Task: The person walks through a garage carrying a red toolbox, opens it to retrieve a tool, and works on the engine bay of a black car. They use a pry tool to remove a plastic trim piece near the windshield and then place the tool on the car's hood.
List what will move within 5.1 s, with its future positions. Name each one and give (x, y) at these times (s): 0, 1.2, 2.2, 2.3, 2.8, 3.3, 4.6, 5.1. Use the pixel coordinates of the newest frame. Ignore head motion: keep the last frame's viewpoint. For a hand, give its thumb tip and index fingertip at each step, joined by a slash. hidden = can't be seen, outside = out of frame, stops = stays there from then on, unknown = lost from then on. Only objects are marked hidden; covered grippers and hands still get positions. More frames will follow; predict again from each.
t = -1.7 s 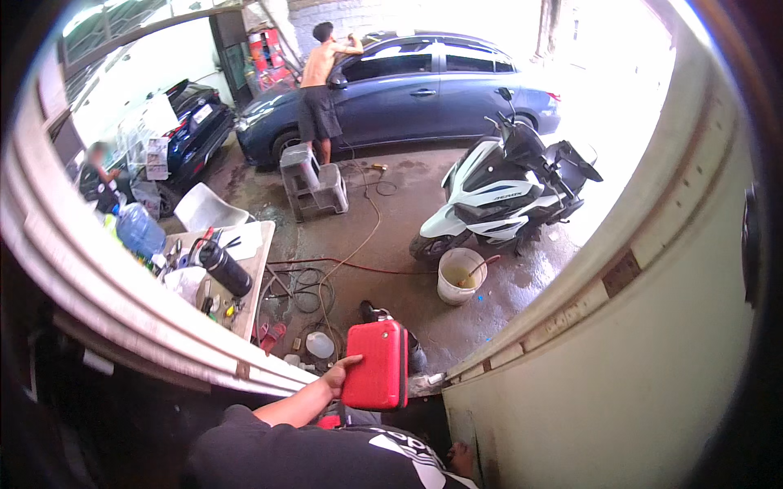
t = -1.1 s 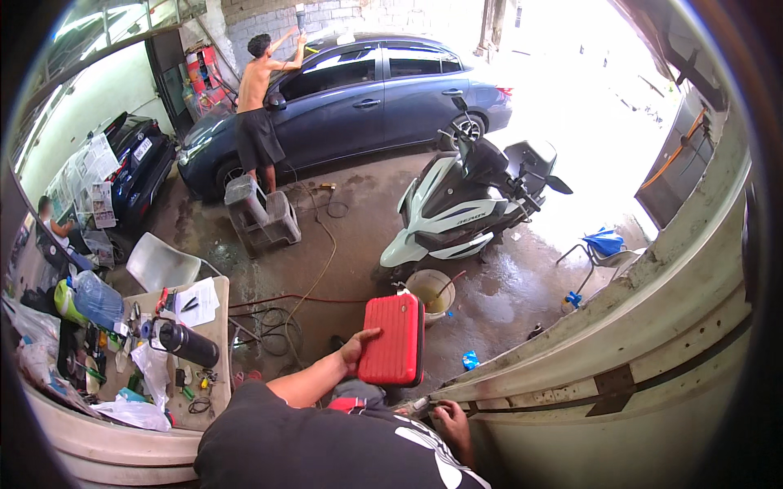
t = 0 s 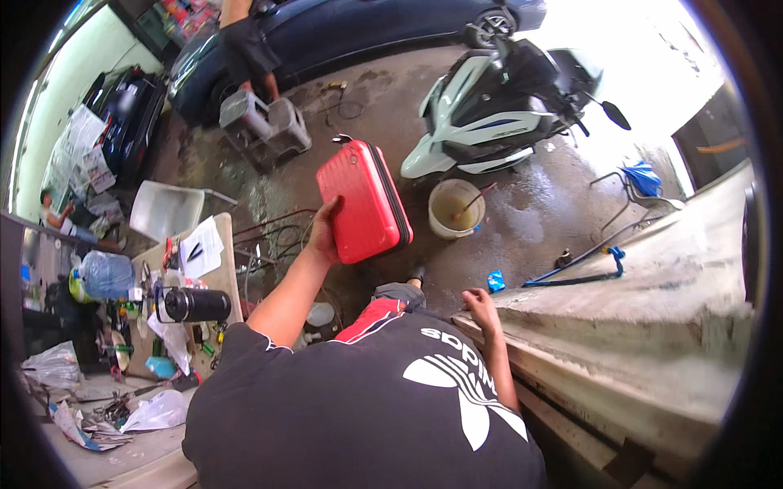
red ribbed tool case: (363, 202) (258, 258) (237, 122) (219, 135) (174, 130) (142, 148) (81, 211) (59, 252)
left hand: (336, 200)/(361, 200) (242, 278)/(246, 266) (221, 127)/(234, 124) (204, 141)/(216, 137) (166, 138)/(175, 132) (135, 155)/(141, 152) (78, 222)/(82, 219) (74, 243)/(76, 247)
right hand: (465, 293)/(467, 291) (413, 222)/(411, 222) (375, 178)/(375, 178) (354, 161)/(361, 166) (286, 128)/(290, 132) (184, 108)/(187, 108) (81, 201)/(83, 207) (60, 244)/(62, 249)

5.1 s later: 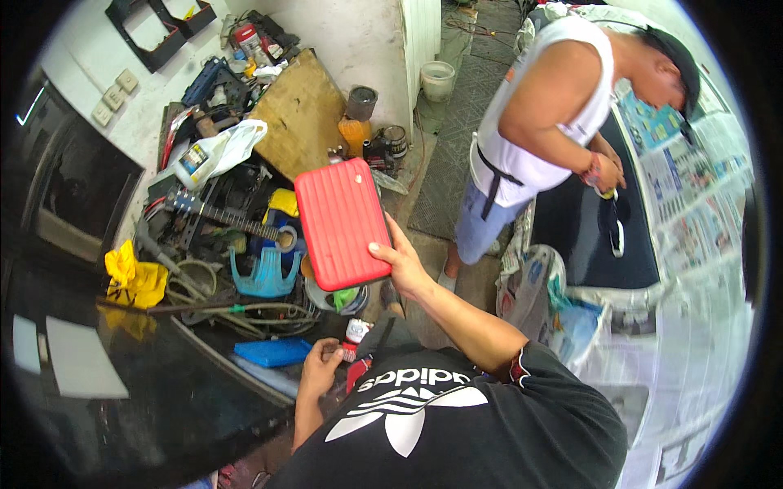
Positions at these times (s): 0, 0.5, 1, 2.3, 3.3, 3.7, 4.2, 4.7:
red ribbed tool case: (344, 224) (388, 35) (499, 32) (496, 3) outside outside outside outside
left hand: (342, 352)/(336, 342) (352, 180)/(358, 182) (400, 77)/(399, 86) (494, 1)/(492, 5) outside (483, 1)/(482, 3) outside outside
right hand: (371, 246)/(379, 213) (396, 45)/(409, 43) (500, 37)/(512, 41) (504, 5)/(502, 11) outside outside outside outside

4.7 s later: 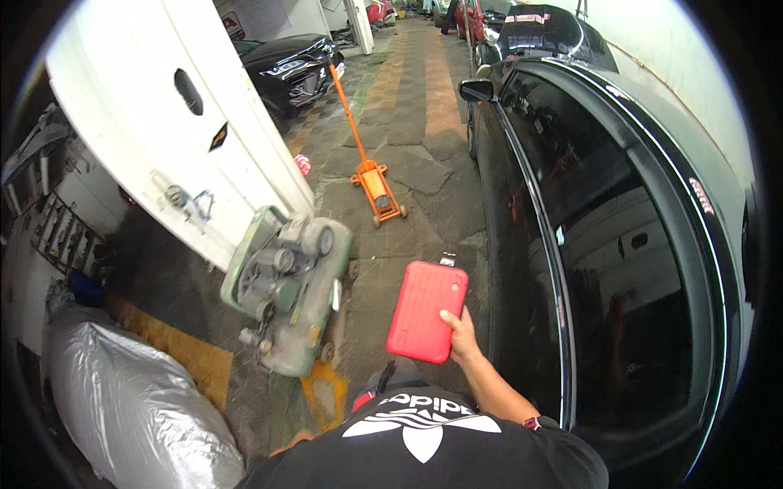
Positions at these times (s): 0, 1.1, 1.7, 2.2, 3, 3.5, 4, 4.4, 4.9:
red ribbed tool case: (427, 311) (407, 65) (420, 61) (420, 44) (456, 31) (488, 33) (517, 32) (546, 38) (581, 47)
left hand: (332, 425)/(326, 429) (355, 188)/(353, 191) (378, 99)/(374, 104) (415, 41)/(416, 45) (451, 25)/(455, 29) (485, 30)/(487, 36) (513, 29)/(515, 34) (544, 35)/(545, 41) (578, 46)/(580, 52)
right hand: (443, 313)/(446, 299) (414, 62)/(411, 65) (425, 57)/(421, 61) (425, 42)/(422, 47) (465, 36)/(463, 38) (488, 35)/(490, 37) (522, 34)/(522, 35) (549, 38)/(550, 39) (582, 47)/(582, 48)

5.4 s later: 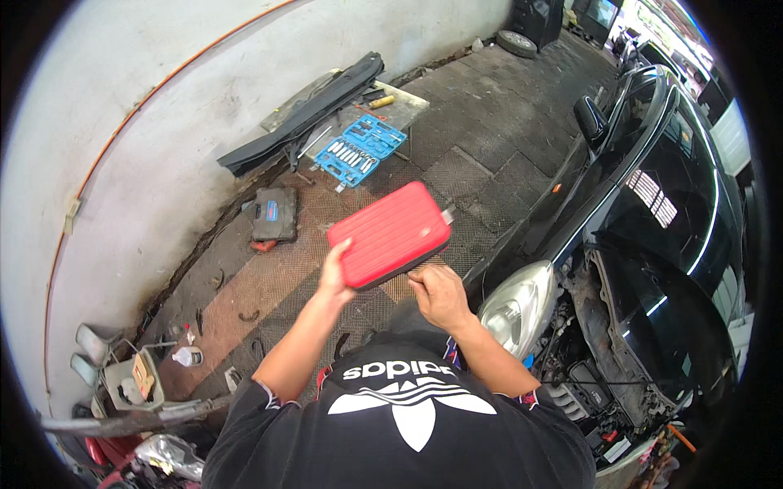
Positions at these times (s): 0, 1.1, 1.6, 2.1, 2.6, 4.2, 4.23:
red ribbed tool case: (389, 235) (427, 66) (418, 67) (400, 58) (392, 53) (436, 69) (436, 71)
left hand: (348, 239)/(363, 234) (409, 70)/(414, 73) (414, 54)/(402, 55) (390, 54)/(391, 61) (379, 51)/(384, 57) (427, 60)/(428, 74) (426, 62)/(427, 75)
right hand: (412, 284)/(418, 280) (438, 77)/(440, 73) (441, 76)/(438, 84) (432, 58)/(438, 58) (410, 67)/(410, 70) (415, 70)/(416, 74) (413, 72)/(412, 78)

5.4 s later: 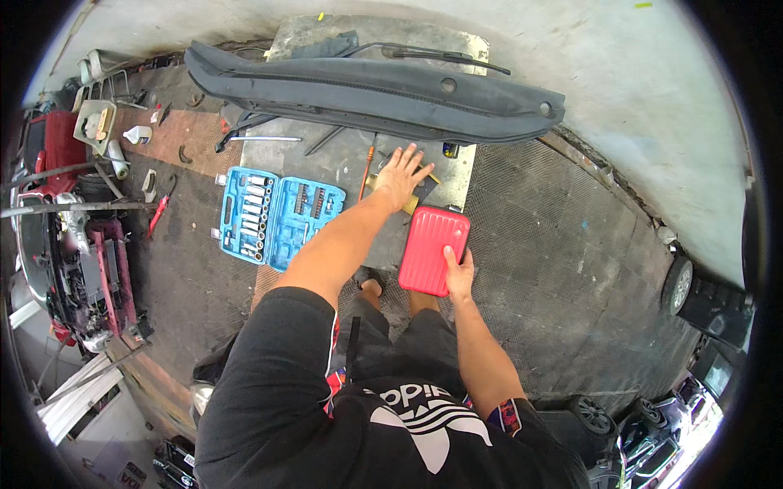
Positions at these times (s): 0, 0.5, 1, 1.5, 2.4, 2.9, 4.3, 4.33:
red ribbed tool case: (434, 251) (428, 230) (422, 234) (424, 234) (413, 230) (423, 234) stops
yellow cylindrical bottle: (395, 196) (380, 181) stops
dark parts tray with yellow edge: (412, 178) (391, 160) stops
left hand: (401, 196)/(432, 166) (389, 194)/(403, 153) (411, 229)/(397, 221) (415, 244)/(387, 214) (393, 236)/(384, 218) (401, 237)/(389, 219) stops
right hand: (447, 248)/(454, 241) (436, 234)/(458, 227) (426, 250)/(437, 240) (409, 263)/(410, 248) (433, 228)/(444, 216) (463, 230)/(464, 221) (453, 226)/(451, 225) (456, 227)/(453, 226)

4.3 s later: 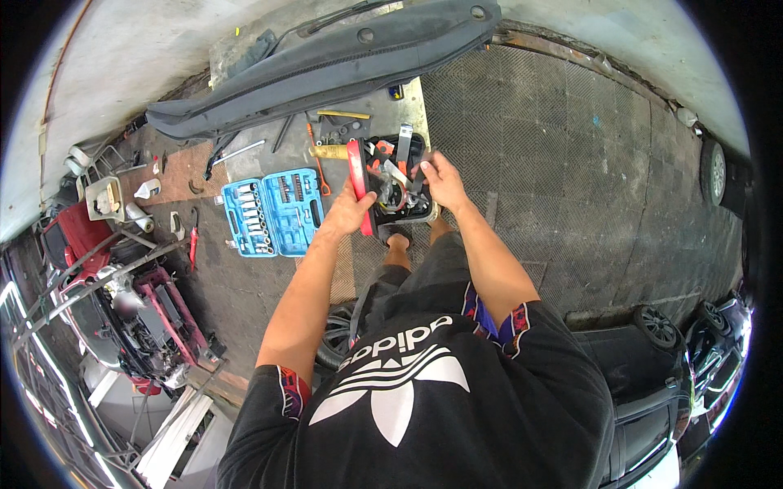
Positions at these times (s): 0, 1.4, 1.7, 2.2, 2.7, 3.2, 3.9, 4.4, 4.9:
flat metal pry tool: (417, 178) (442, 191) hidden hidden hidden hidden hidden (262, 439) (300, 463)
left hand: (371, 194)/(357, 178) (393, 207)/(367, 182) (356, 269)/(350, 256) (291, 340)/(295, 337) (237, 355)/(240, 352) (249, 375)/(257, 372) (259, 419)/(265, 416) (276, 426)/(282, 422) (309, 459)/(310, 454)
right hand: (424, 163)/(423, 163) (438, 168)/(421, 175) (433, 163)/(428, 163) (361, 216)/(366, 212) (197, 265)/(202, 256) (174, 310)/(175, 300) (202, 374)/(203, 373) (258, 438)/(262, 437) (300, 463)/(302, 462)

